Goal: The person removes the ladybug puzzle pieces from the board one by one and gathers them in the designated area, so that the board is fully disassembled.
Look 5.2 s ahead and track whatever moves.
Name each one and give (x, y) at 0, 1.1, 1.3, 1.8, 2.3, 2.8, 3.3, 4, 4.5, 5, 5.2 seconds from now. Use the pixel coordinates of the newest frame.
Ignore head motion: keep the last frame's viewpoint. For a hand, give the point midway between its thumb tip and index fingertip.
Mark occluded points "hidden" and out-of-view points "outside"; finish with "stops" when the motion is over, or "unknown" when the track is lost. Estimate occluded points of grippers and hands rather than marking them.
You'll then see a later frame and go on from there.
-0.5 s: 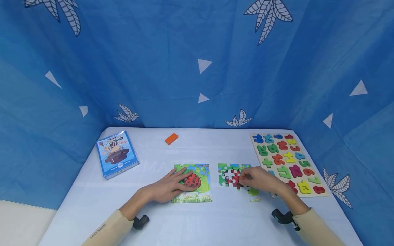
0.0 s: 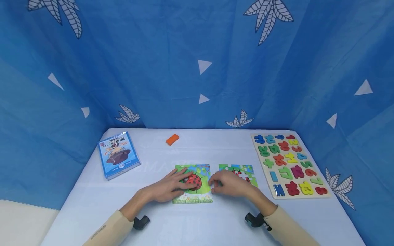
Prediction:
green and white grass-patterned jigsaw edge piece: (193, 197) (193, 197) (193, 198) (192, 198) (193, 196) (208, 190) (227, 190) (238, 195) (239, 197) stops
right hand: (210, 191) (194, 195) (194, 195) (195, 194) (197, 193) (212, 189) (231, 188) (240, 191) (240, 194) stops

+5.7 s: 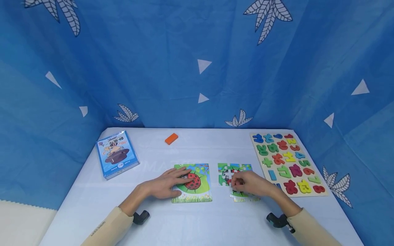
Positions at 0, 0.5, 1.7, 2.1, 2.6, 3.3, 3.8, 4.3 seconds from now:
green and white grass-patterned jigsaw corner piece: (178, 199) (178, 199) (178, 199) (178, 199) (182, 196) (191, 193) (213, 190) hidden
right hand: (232, 190) (202, 190) (181, 192) (179, 190) (181, 189) (189, 187) (211, 183) unknown

